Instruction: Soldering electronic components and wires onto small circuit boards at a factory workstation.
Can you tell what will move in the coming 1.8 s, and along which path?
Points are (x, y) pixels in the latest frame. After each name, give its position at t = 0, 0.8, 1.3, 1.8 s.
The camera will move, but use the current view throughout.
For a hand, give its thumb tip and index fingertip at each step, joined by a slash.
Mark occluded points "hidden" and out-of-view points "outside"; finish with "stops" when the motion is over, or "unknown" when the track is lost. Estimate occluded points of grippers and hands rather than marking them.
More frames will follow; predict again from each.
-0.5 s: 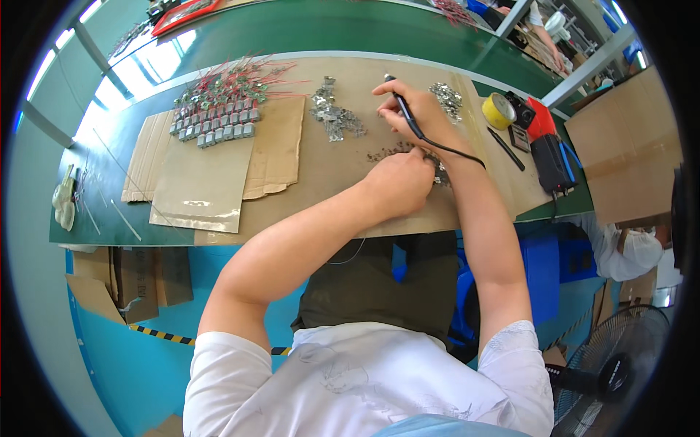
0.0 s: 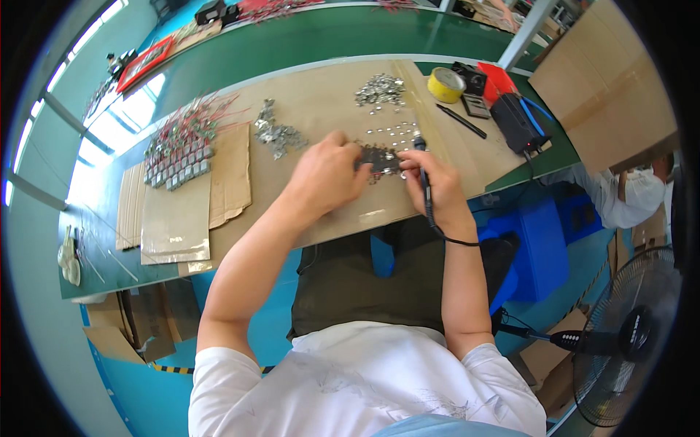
black soldering iron: (423, 178) (404, 164) (399, 165) (394, 171)
thin silver solder wire: (315, 251) (308, 230) (304, 219) (175, 250)
left hand: (366, 168)/(355, 159) (284, 79)/(274, 84) (304, 104)/(292, 93) (166, 181)/(162, 186)
right hand: (412, 171)/(405, 154) (383, 157)/(385, 143) (381, 166)/(378, 153) (382, 171)/(374, 155)

